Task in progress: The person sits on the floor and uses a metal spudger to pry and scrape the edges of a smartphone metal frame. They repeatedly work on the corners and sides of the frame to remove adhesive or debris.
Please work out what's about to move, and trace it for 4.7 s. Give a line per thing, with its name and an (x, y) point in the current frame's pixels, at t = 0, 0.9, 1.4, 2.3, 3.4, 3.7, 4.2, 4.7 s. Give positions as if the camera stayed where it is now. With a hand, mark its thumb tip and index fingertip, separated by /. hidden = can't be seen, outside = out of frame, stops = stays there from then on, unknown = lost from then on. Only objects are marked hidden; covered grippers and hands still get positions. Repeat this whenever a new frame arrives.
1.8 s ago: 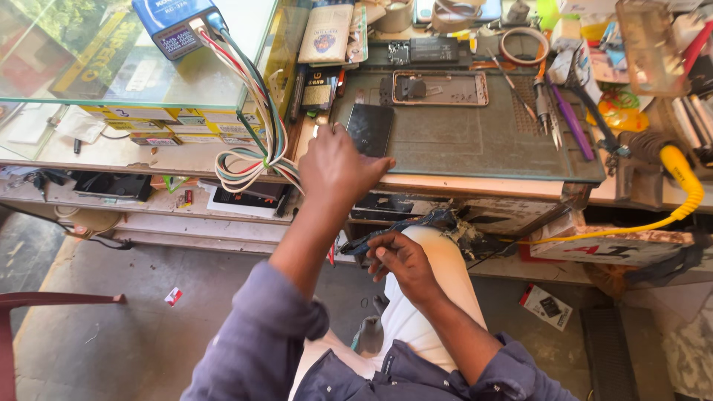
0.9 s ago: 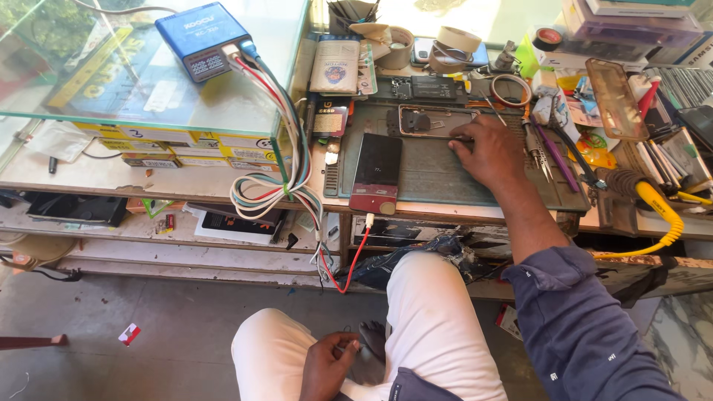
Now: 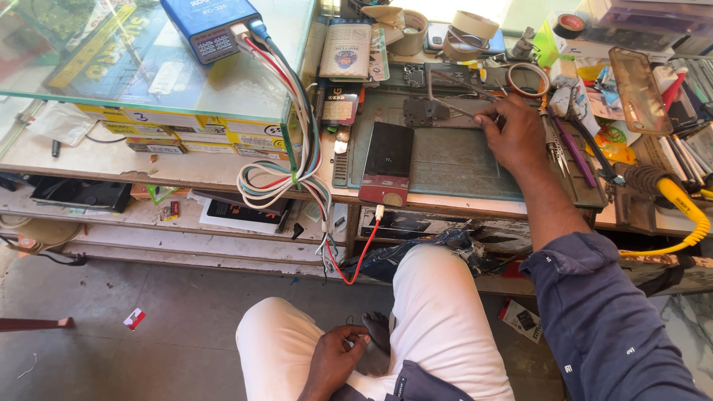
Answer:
smartphone metal frame: (468, 94) (467, 101) (471, 95) (572, 77) (463, 255) stops
left hand: (367, 339)/(363, 332) (485, 170)/(461, 127) (481, 165)/(462, 125) (489, 164)/(473, 124) (419, 287)/(426, 276) (415, 290)/(424, 279) (412, 295)/(424, 282) (417, 296)/(426, 286)
right hand: (477, 118)/(483, 117) (471, 122)/(477, 120) (476, 119)/(481, 117) (568, 119)/(564, 119) (496, 271)/(486, 270) (495, 275)/(486, 269) stops

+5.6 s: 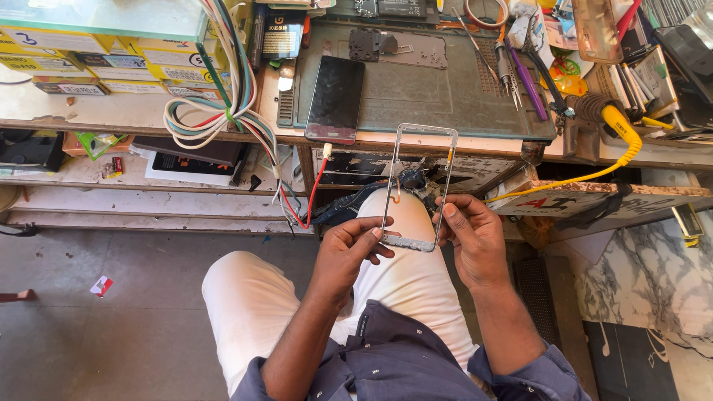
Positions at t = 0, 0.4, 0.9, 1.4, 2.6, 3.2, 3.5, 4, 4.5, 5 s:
smartphone metal frame: (418, 187) (417, 187) (409, 197) (402, 202) (403, 204) (407, 212) (403, 227) (369, 246) (361, 252) (347, 252)
left hand: (380, 231)/(389, 223) (377, 227)/(389, 221) (379, 226)/(393, 222) (376, 223)/(391, 210) (376, 223)/(390, 210) (384, 235)/(397, 220) (355, 234)/(400, 214) (315, 214)/(383, 195) (301, 215)/(375, 195) (288, 220)/(353, 196)
right hand: (451, 209)/(442, 203) (449, 210)/(440, 204) (442, 215)/(434, 209) (436, 219)/(430, 214) (436, 217)/(429, 212) (436, 219)/(429, 213) (430, 228)/(422, 221) (401, 235)/(399, 228) (514, 114)/(532, 100) (516, 104)/(523, 106)

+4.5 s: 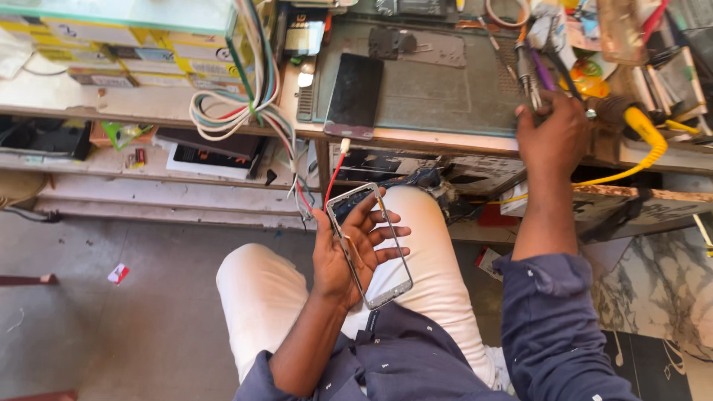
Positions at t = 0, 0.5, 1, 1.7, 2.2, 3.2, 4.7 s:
smartphone metal frame: (370, 246) (356, 246) (354, 244) (354, 241) (357, 225) (338, 222) (343, 226)
metal tweezers-style spudger: (535, 92) (514, 88) (550, 97) hidden hidden hidden hidden
left hand: (312, 210)/(383, 191) (298, 214)/(362, 192) (298, 213)/(361, 190) (299, 209)/(359, 184) (311, 212)/(360, 175) (292, 217)/(343, 175) (302, 213)/(349, 182)
right hand: (524, 112)/(542, 98) (526, 103)/(533, 104) (556, 94)/(563, 93) (411, 265)/(412, 256) (398, 253)/(396, 258) (409, 259)/(394, 242) (394, 276)/(390, 271)

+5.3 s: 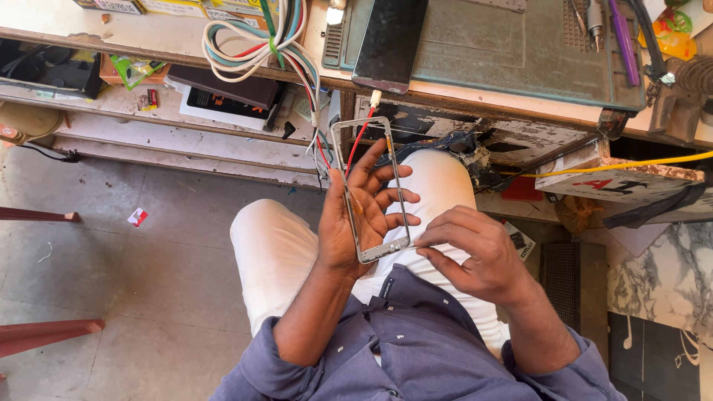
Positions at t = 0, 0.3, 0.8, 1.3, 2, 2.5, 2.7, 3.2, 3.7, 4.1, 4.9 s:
smartphone metal frame: (371, 189) (369, 189) (417, 171) (455, 151) (441, 147) (446, 148) (450, 151) (453, 155) (458, 157) stops
metal tweezers-style spudger: hidden hidden (459, 263) (454, 242) (472, 215) (519, 245) (487, 244) (477, 253) (477, 251) (483, 255) (487, 254)
left hand: (328, 169)/(384, 142) (323, 170)/(382, 141) (349, 181)/(426, 163) (405, 195)/(424, 176) (386, 187)/(412, 180) (390, 188)/(416, 181) (391, 189)/(418, 181) (393, 190)/(419, 183) (396, 191)/(421, 186) stops
right hand: (421, 252)/(422, 242) (415, 256)/(414, 240) (417, 253)/(420, 231) (424, 228)/(433, 198) (487, 212)/(477, 179) (475, 228)/(476, 208) (446, 231)/(451, 216) (432, 232)/(443, 226) (429, 230)/(441, 224) (435, 232)/(447, 227) (438, 231)/(450, 226)

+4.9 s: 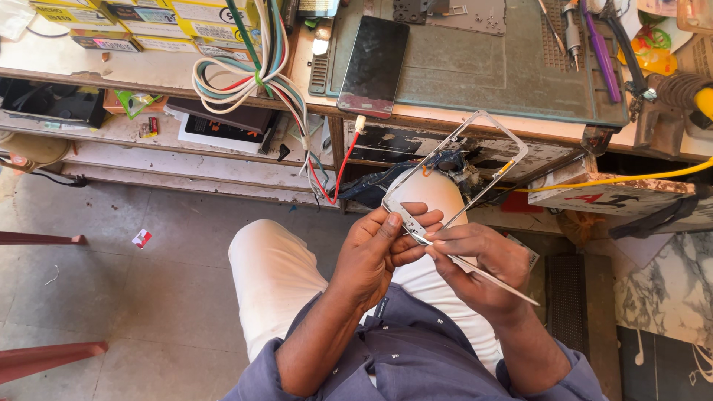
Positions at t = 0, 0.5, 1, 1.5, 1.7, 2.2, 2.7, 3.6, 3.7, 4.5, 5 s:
smartphone metal frame: (455, 176) (459, 176) (461, 179) (456, 198) (460, 204) (463, 224) (468, 231) (468, 239) stops
metal tweezers-style spudger: (479, 273) (477, 277) (491, 265) (511, 260) (514, 248) (438, 245) (429, 248) (439, 250) (439, 250) (441, 251) (431, 250)
left hand: (393, 212)/(419, 207) (394, 211)/(422, 208) (398, 214)/(423, 209) (398, 218)/(414, 205) (399, 220)/(418, 209) (400, 223)/(423, 214) (401, 222)/(425, 217) (406, 228)/(427, 221) stops
right hand: (430, 251)/(441, 245) (429, 255)/(441, 250) (442, 252)/(454, 240) (514, 253)/(504, 209) (523, 239)/(528, 198) (454, 254)/(443, 242) (450, 256)/(440, 245) (443, 260)/(437, 245) (442, 258)/(435, 244) (440, 262)/(435, 247) (444, 254)/(433, 239)

